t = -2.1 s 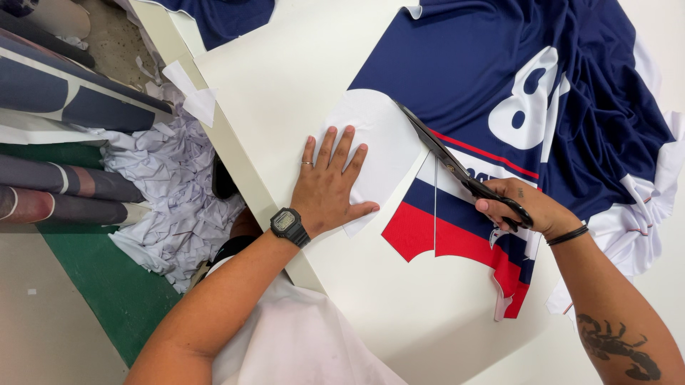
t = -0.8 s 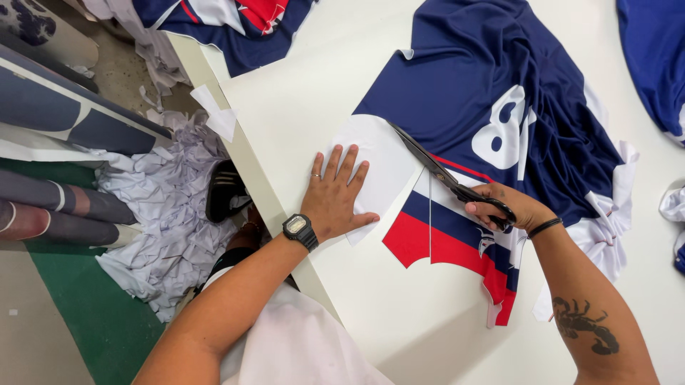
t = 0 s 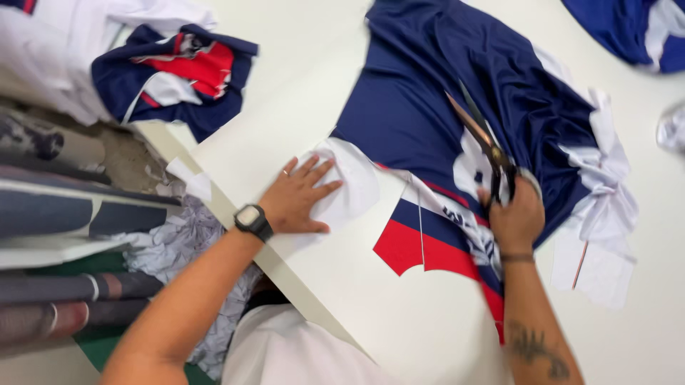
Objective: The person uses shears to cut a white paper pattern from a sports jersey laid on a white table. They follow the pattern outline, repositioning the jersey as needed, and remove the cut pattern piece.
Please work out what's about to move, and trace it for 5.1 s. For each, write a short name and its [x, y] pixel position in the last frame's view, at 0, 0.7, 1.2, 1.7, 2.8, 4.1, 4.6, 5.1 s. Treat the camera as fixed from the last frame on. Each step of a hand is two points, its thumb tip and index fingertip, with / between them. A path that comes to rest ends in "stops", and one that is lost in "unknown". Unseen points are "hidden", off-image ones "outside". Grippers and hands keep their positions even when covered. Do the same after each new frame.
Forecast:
black tailor's shears: [490, 148] [374, 315] [378, 311] [367, 264] [383, 259] [392, 238] [400, 234] [385, 219]
navy, red and white number 8 jersey fabric: [466, 139] [423, 193] stops
white cut-out piece: [337, 184] [316, 199] [301, 211] [303, 212] [298, 218] [298, 224] stops
left hand: [327, 231]/[340, 180] [317, 223]/[312, 176] [330, 225]/[316, 184] [332, 227]/[309, 186] [332, 232]/[309, 190] [328, 234]/[307, 195] stops
right hand: [478, 191]/[515, 176] [357, 351]/[362, 345] [372, 336]/[382, 350] [366, 292]/[373, 306] [383, 287]/[398, 295] [407, 270]/[425, 272] [413, 263]/[431, 263] [400, 242]/[415, 247]

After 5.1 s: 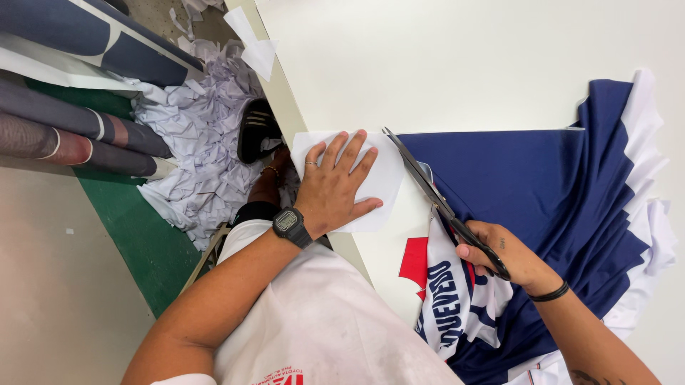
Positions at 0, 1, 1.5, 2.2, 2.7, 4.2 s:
black tailor's shears: [446, 212] [452, 209] [466, 219] [460, 285] [491, 358] outside
navy, red and white number 8 jersey fabric: [530, 219] [530, 219] [530, 219] [604, 344] [592, 277] outside
left hand: [378, 203]/[373, 150] [378, 203]/[371, 151] [343, 192]/[347, 182] [468, 233]/[505, 224] [536, 293]/[559, 288] [484, 144]/[500, 125]
right hand: [454, 246]/[465, 254] [458, 241]/[472, 247] [492, 263]/[488, 264] [417, 302]/[450, 299] [425, 320]/[450, 320] outside

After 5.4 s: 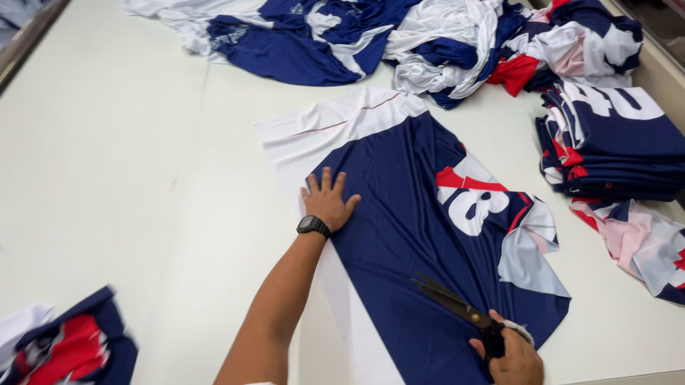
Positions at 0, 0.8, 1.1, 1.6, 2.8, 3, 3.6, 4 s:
black tailor's shears: [476, 318] [426, 183] [431, 212] outside outside outside [374, 289] [486, 246]
navy, red and white number 8 jersey fabric: [417, 241] [384, 182] [394, 196] [394, 225] [407, 241] [406, 241] [401, 224] [381, 227]
left hand: [356, 197]/[339, 175] [326, 141]/[303, 122] [392, 328]/[382, 294] [375, 369]/[367, 336] [372, 336]/[361, 312] [375, 350]/[369, 326] [364, 313]/[353, 329] [355, 316]/[343, 336]
right hand: [469, 337]/[495, 329] [423, 216]/[447, 205] [425, 241]/[450, 226] outside outside outside [382, 317]/[398, 299] [504, 276]/[506, 267]

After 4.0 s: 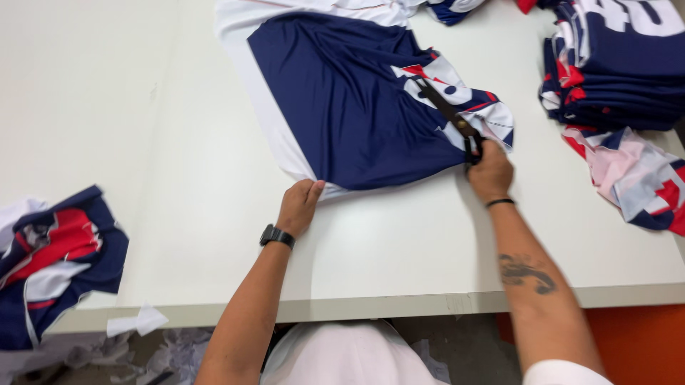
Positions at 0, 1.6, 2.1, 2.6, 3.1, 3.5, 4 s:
black tailor's shears: [460, 124] [552, 245] [564, 245] [564, 245] [564, 245] [564, 245] [580, 236]
navy, red and white number 8 jersey fabric: [359, 102] [354, 116] [354, 116] [366, 126] [373, 123] [387, 131] [387, 131]
right hand: [473, 157]/[477, 148] [526, 267]/[546, 285] [457, 209]/[456, 211] [463, 163]/[468, 174] [467, 176]/[476, 183] [477, 207]/[504, 187] [573, 264]/[589, 271]

